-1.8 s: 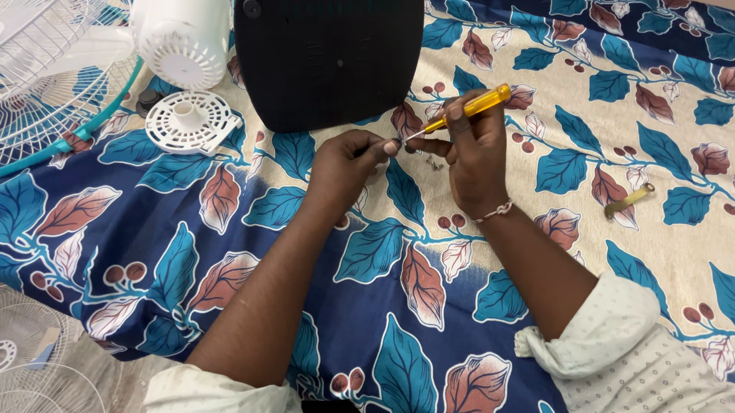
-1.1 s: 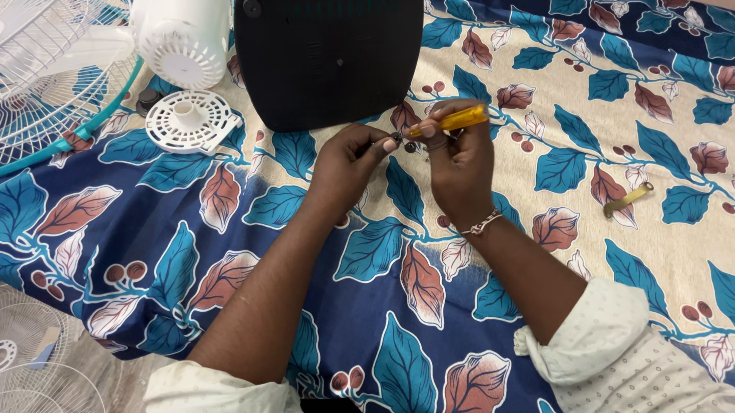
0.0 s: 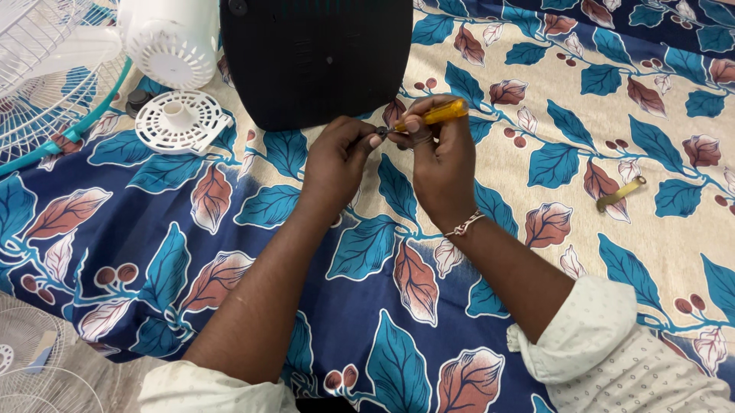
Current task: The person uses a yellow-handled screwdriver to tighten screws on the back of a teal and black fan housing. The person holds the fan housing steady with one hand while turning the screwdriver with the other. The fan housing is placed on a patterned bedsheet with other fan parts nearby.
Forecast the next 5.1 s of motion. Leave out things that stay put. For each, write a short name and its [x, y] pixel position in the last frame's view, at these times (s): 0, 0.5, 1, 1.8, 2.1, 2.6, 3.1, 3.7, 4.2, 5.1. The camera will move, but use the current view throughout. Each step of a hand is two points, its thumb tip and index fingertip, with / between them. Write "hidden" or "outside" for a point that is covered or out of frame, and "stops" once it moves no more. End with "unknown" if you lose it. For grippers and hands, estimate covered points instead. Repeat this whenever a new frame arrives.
yellow-handled screwdriver: [432, 117] [438, 113] [436, 116] [440, 118] [422, 125] [437, 119] [431, 131] [418, 140] [409, 138] [405, 137]
small black rubber foot: [381, 133] [383, 135] [378, 150] hidden hidden [374, 143] [369, 147] [371, 148] [368, 149] [366, 144]
left hand: [381, 139]/[378, 138] [379, 140]/[375, 139] [386, 158]/[386, 142] [373, 188]/[372, 167] [372, 181]/[371, 171] [363, 135]/[374, 144] [359, 133]/[368, 151] [362, 135]/[372, 154] [361, 139]/[369, 148] [358, 137]/[365, 145]
right hand: [409, 120]/[414, 112] [419, 109]/[424, 105] [426, 110]/[426, 108] [428, 112]/[430, 105] [408, 127]/[413, 115] [420, 123]/[428, 113] [403, 136]/[419, 122] [389, 144]/[406, 129] [384, 144]/[393, 134] [380, 143]/[391, 135]

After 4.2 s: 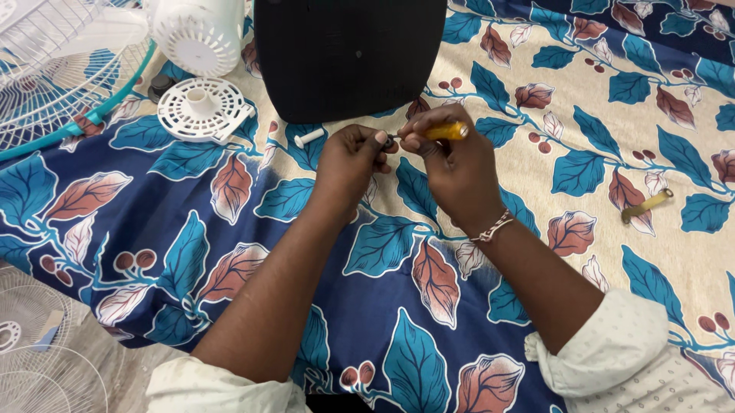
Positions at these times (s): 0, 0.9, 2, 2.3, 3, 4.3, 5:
yellow-handled screwdriver: [436, 133] [447, 126] [452, 124] [456, 119] [455, 122] [486, 105] [461, 122]
small black rubber foot: [389, 143] [388, 138] [390, 138] [396, 135] [396, 135] [398, 139] [405, 148]
left hand: [383, 132]/[390, 142] [381, 131]/[386, 139] [387, 131]/[389, 139] [396, 136]/[396, 135] [392, 136]/[392, 130] [396, 138]/[398, 128] [402, 150]/[403, 138]
right hand: [410, 138]/[420, 129] [406, 137]/[418, 130] [413, 126]/[425, 118] [421, 120]/[431, 115] [407, 124]/[419, 118] [452, 103]/[452, 103] [450, 110]/[436, 123]

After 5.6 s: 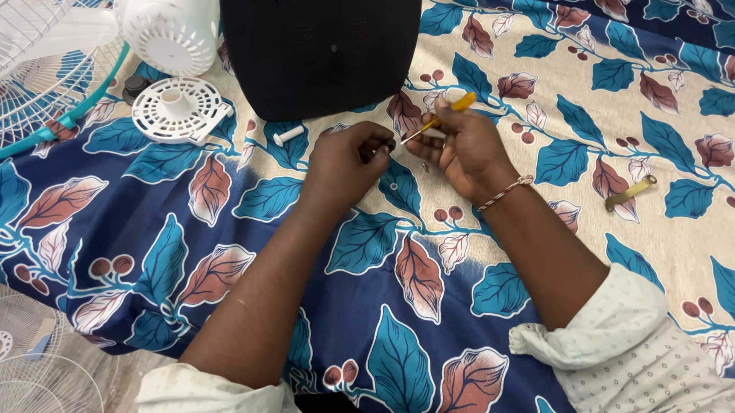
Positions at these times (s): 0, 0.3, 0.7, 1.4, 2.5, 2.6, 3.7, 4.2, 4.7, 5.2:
yellow-handled screwdriver: [442, 116] [469, 87] [448, 119] [424, 103] stops
teal and black fan base housing: [323, 45] [323, 45] [323, 45] [323, 45] [323, 45] [323, 45] [323, 45] [323, 45] [314, 17] [294, 22]
small black rubber foot: [389, 145] [386, 137] [383, 133] [372, 127] [362, 120] [362, 120] [423, 77] hidden hidden hidden
left hand: [387, 152]/[387, 135] [380, 146]/[383, 129] [380, 145]/[384, 128] [367, 138]/[368, 122] [362, 131]/[357, 110] [363, 131]/[360, 110] [386, 94]/[395, 93] [400, 91]/[403, 95] [392, 84]/[392, 84] [345, 65]/[349, 62]
right hand: [444, 100]/[432, 110] [453, 96]/[461, 109] [454, 127]/[460, 113] [456, 156]/[458, 144] [370, 120]/[368, 113] [370, 122]/[369, 108] [428, 77]/[426, 64] [407, 78]/[403, 68] [384, 70]/[380, 62] [376, 60]/[369, 50]

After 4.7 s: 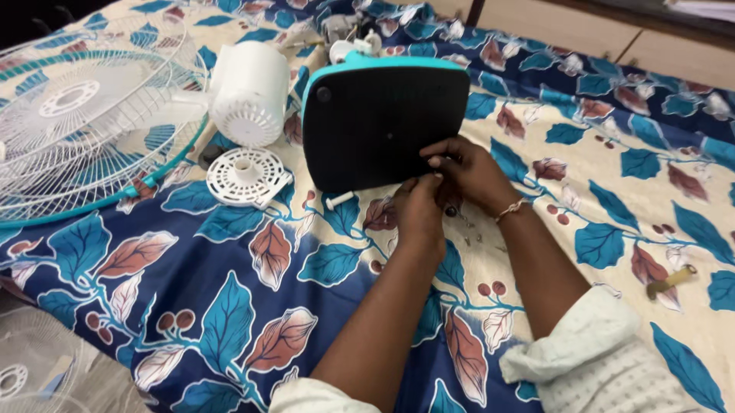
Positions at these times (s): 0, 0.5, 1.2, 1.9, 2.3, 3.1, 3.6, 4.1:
teal and black fan base housing: [385, 126] [363, 126] [347, 86] [339, 99] [337, 97] [341, 93] [347, 96] [355, 93]
small black rubber foot: hidden hidden [461, 122] [440, 130] [435, 133] [428, 146] stops
left hand: [436, 173]/[437, 173] [396, 156]/[396, 151] [396, 126]/[382, 127] [390, 129]/[380, 121] [388, 128]/[380, 119] [385, 125]/[375, 122] [392, 123]/[375, 121] [399, 125]/[385, 119]
right hand: [430, 161]/[425, 153] [424, 153]/[418, 144] [469, 123]/[462, 114] [446, 130]/[437, 122] [443, 134]/[436, 125] [437, 147]/[433, 137] [438, 151]/[435, 141] [429, 152]/[432, 143]

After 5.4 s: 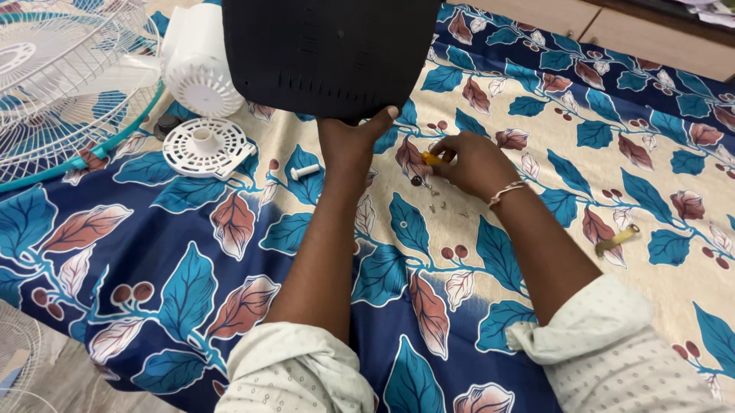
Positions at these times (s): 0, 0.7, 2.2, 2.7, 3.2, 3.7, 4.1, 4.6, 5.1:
yellow-handled screwdriver: [439, 161] [423, 125] [423, 128] [402, 133] [405, 138] [399, 147] [394, 145] [391, 150] [389, 149]
teal and black fan base housing: [333, 40] [316, 35] [301, 36] [314, 43] [309, 64] [320, 72] [319, 61] [310, 47] [315, 42]
left hand: [397, 114]/[364, 87] [390, 109]/[365, 87] [379, 107]/[355, 90] [383, 113]/[358, 90] [380, 117]/[353, 93] [380, 128]/[337, 101] [379, 129]/[339, 94] [373, 127]/[332, 98] [371, 130]/[324, 98]
right hand: [431, 170]/[436, 153] [443, 114]/[429, 103] [418, 120]/[420, 112] [407, 134]/[409, 121] [411, 143]/[413, 131] [400, 138]/[399, 138] [406, 140]/[405, 129] [390, 147]/[396, 158] [397, 164]/[396, 149]

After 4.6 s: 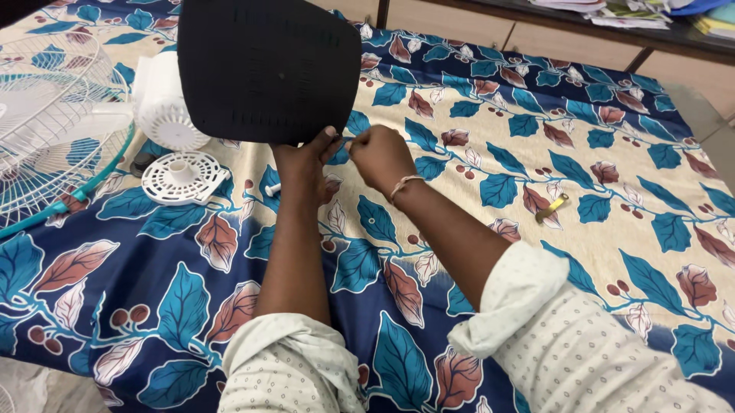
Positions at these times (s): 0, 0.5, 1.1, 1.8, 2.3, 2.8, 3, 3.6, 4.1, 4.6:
right hand: [350, 147]/[357, 155] [358, 159]/[355, 148] [345, 154]/[344, 160] [351, 151]/[349, 159] [354, 155]/[366, 159] [347, 153]/[358, 142] [361, 155]/[362, 150] [352, 146]/[354, 158] stops

